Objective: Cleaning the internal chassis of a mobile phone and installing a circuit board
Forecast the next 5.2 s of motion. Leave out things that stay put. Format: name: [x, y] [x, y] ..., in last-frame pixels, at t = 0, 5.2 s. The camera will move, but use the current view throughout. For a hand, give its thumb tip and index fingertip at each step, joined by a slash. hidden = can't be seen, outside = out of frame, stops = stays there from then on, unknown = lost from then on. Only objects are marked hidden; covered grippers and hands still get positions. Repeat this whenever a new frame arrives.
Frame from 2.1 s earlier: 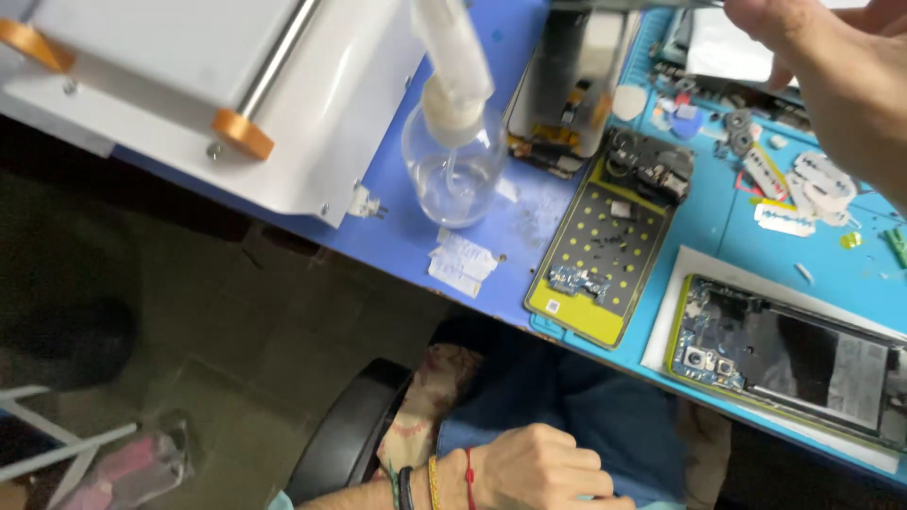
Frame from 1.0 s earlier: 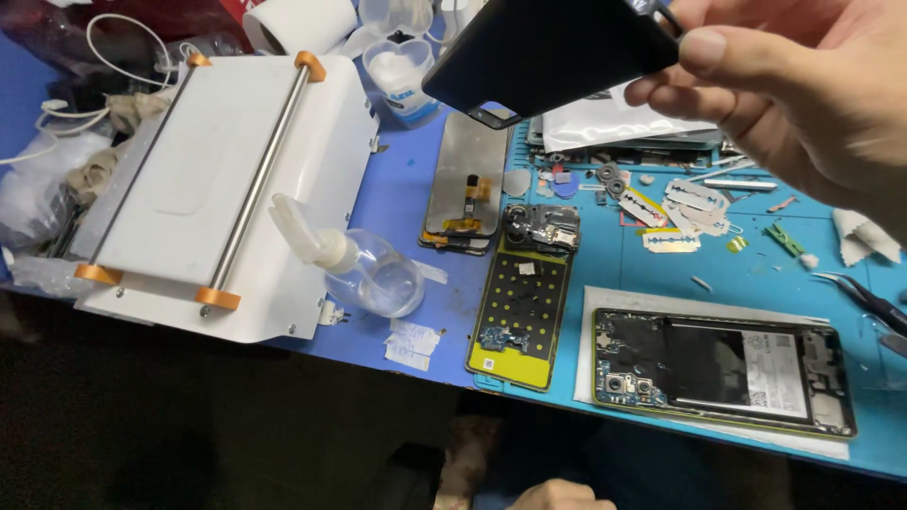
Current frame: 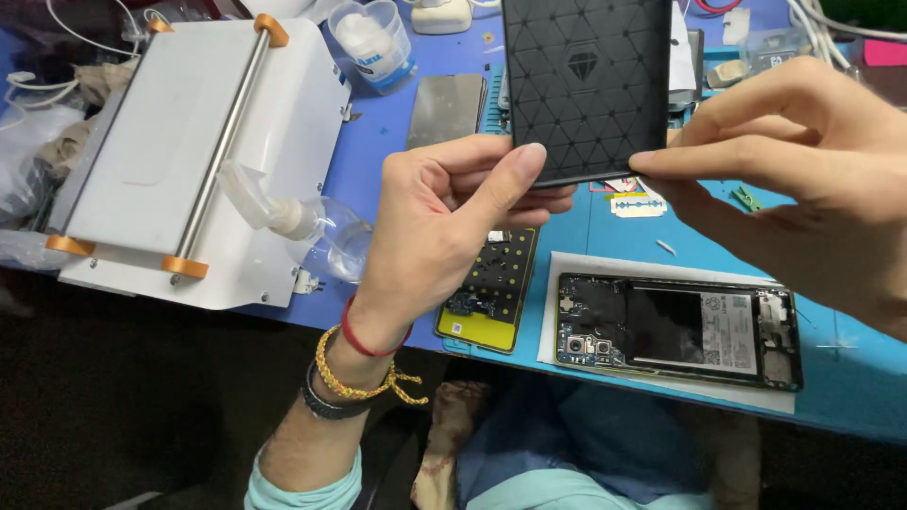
black phone case: [588, 78] [777, 341]
left hand: [537, 156]/[545, 178] [797, 370]/[761, 308]

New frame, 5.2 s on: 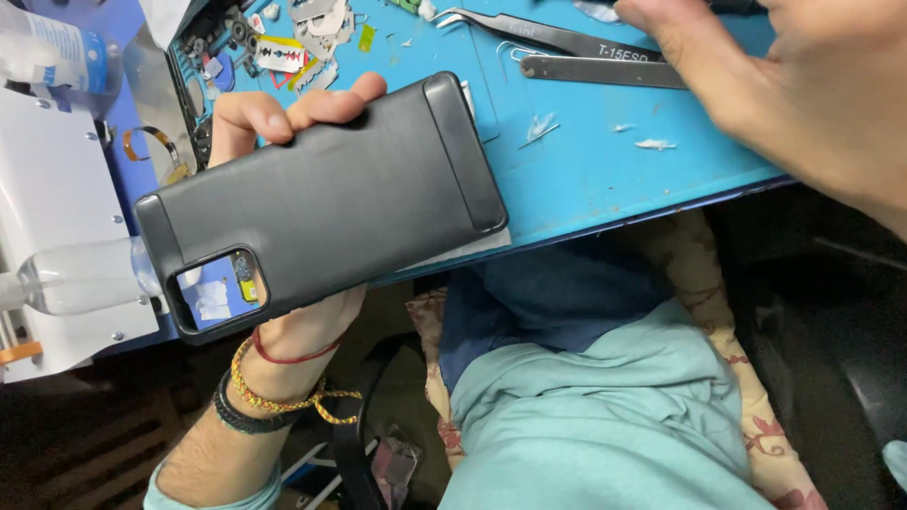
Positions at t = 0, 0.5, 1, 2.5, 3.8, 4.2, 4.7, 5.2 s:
black phone case: [323, 207] [310, 205] [271, 222] [68, 99] [154, 140] stops
open phone chassis with yellow-green frame: hidden [491, 152] [491, 152] [491, 152] [491, 152] [445, 202] [441, 204] [431, 202]
left hand: [292, 248]/[321, 168] [279, 248]/[315, 165] [132, 266]/[204, 166] [60, 408]/[49, 359] [273, 359]/[276, 352] [299, 258]/[310, 176] [380, 235]/[333, 148] [422, 260]/[346, 147]

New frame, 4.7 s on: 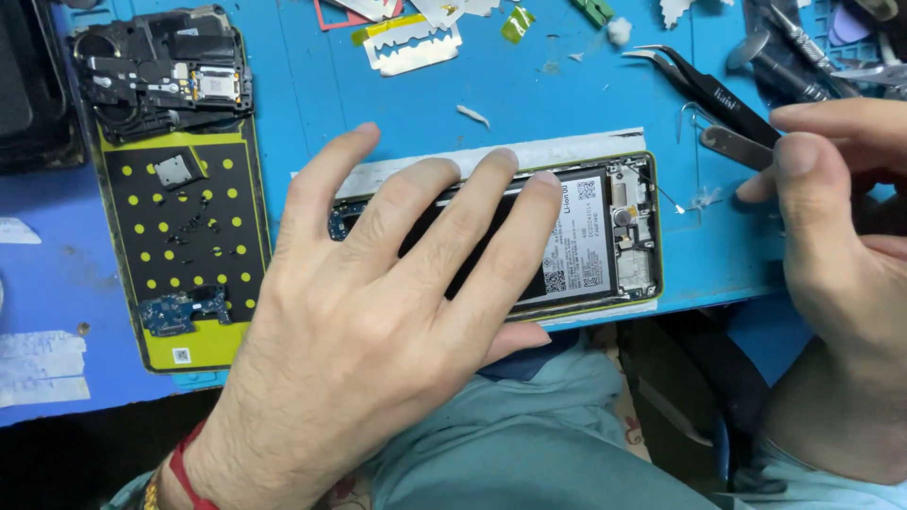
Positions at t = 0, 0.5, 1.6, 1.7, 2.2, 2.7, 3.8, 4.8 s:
small white cleaning cloth: [683, 9] [683, 9] [683, 9] [683, 9] outside [868, 213] [793, 432] [813, 313]
scrap of clear tape: [707, 197] [707, 197] [702, 114] [702, 108] [682, 132] stops
left hand: [583, 312]/[534, 185] [559, 330]/[548, 186] [518, 410]/[511, 355] [512, 381]/[508, 357] [446, 387]/[451, 369] [558, 489]/[578, 443] [690, 424]/[727, 414] [630, 343]/[706, 153]
right hand: [793, 133]/[787, 112] [742, 239]/[738, 187] [761, 131]/[786, 53] [755, 82]/[762, 31] outside [800, 278]/[830, 215] [722, 406]/[729, 368] [783, 250]/[764, 245]

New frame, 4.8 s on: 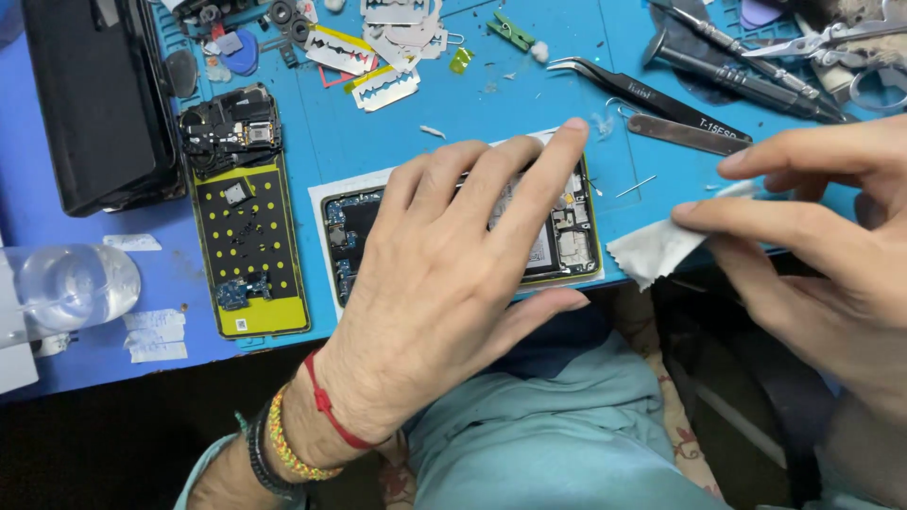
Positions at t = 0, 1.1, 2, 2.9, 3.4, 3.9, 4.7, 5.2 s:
open phone chassis with yellow-green frame: [461, 227] [504, 257] [501, 247] [509, 240] [473, 239] [460, 221] [466, 214] [470, 209]
small white cleaning cloth: [666, 244] [663, 238] [621, 217] [654, 211] [606, 195] [594, 184] [600, 174] [600, 159]
thin metal pin: [636, 186] [636, 186] [636, 186] [636, 186] [636, 186] [636, 186] [645, 167] [654, 145]
left hand: [583, 305]/[572, 128] [617, 370]/[657, 136] [604, 368]/[640, 230] [617, 321]/[658, 224] [581, 375]/[601, 205] [586, 367]/[586, 188] [586, 356]/[594, 167] [585, 351]/[588, 154]
right hand: [713, 211]/[684, 206] [664, 183]/[664, 141] [634, 191]/[639, 153] [760, 160]/[732, 75] [715, 126]/[725, 86] [683, 153]/[670, 148] [717, 159]/[687, 133] [719, 138]/[706, 134]

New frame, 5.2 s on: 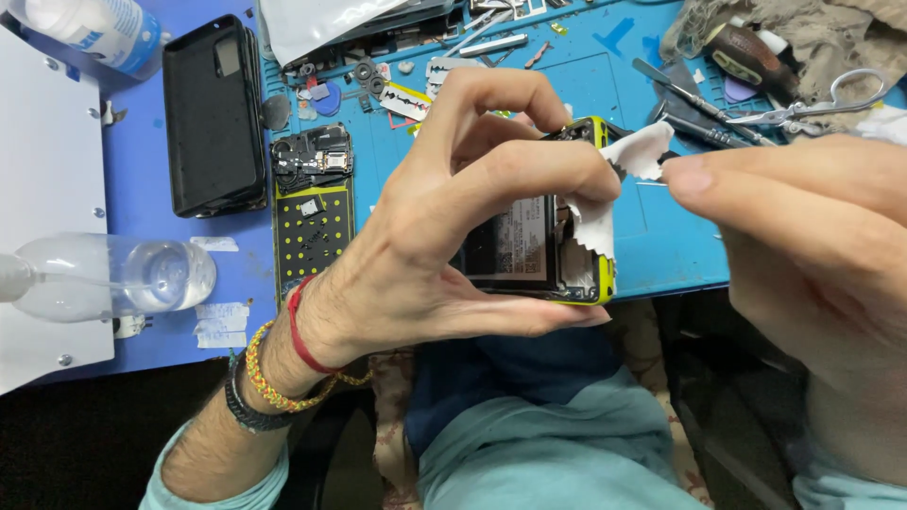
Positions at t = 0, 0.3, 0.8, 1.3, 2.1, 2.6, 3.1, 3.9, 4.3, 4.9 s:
open phone chassis with yellow-green frame: [517, 220] [518, 220] [518, 217] [515, 216] [506, 216] [503, 208] [461, 189] [447, 183] [440, 175] [448, 166]
small white cleaning cloth: [612, 184] [611, 185] [610, 179] [607, 179] [592, 185] [584, 176] [535, 137] [518, 127] [508, 116] [540, 128]
thin metal pin: [651, 183] [643, 181] [638, 181] [635, 178] [631, 166] hidden hidden hidden [573, 86] [552, 99]
left hand: [600, 313]/[605, 180] [599, 314]/[609, 178] [598, 310]/[608, 169] [594, 310]/[605, 168] [589, 308]/[596, 166] [590, 297]/[590, 156] [566, 284]/[542, 119] [552, 276]/[514, 106] [544, 277]/[501, 96] [551, 280]/[434, 44]
right hand: [697, 181]/[686, 176] [716, 144]/[679, 180] [702, 147]/[671, 179] [703, 149]/[681, 179] [656, 150]/[752, 75] [647, 107]/[665, 107] [601, 237]/[602, 218] [641, 90]/[682, 78] [625, 70]/[665, 66] [595, 97]/[640, 83]

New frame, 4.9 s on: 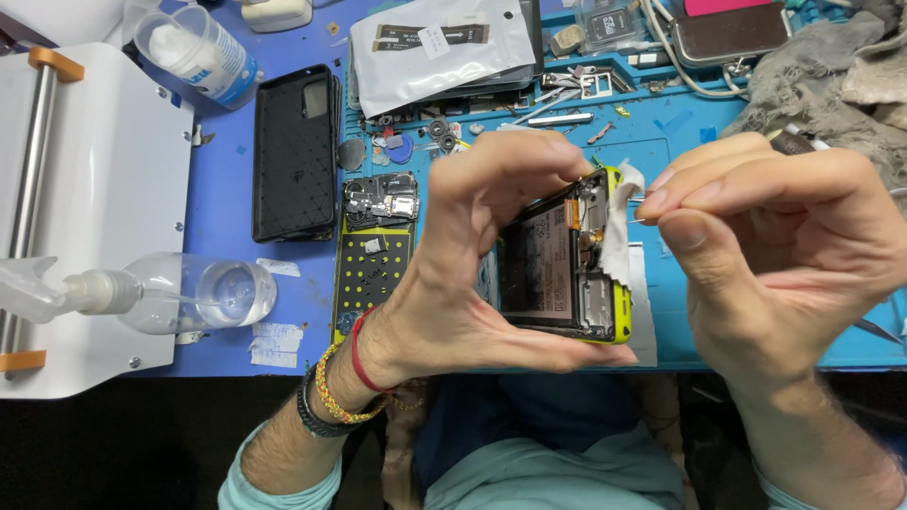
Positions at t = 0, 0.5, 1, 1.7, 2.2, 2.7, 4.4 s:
open phone chassis with yellow-green frame: [546, 259] [536, 265] [532, 268] [528, 269] [560, 272] [568, 274] [614, 250]
small white cleaning cloth: [619, 224] [674, 223] [686, 209] [700, 231] [760, 241] [764, 239] hidden
left hand: [623, 366]/[555, 166] [626, 363]/[597, 180] [615, 360]/[598, 180] [622, 372]/[573, 170] [659, 349]/[635, 170] [694, 359]/[669, 179] [740, 303]/[649, 158]
right hand: [677, 210]/[716, 201] [700, 198]/[715, 187] [717, 204]/[744, 190] [743, 216]/[755, 194] [798, 233]/[805, 219] [786, 242]/[784, 224] unknown

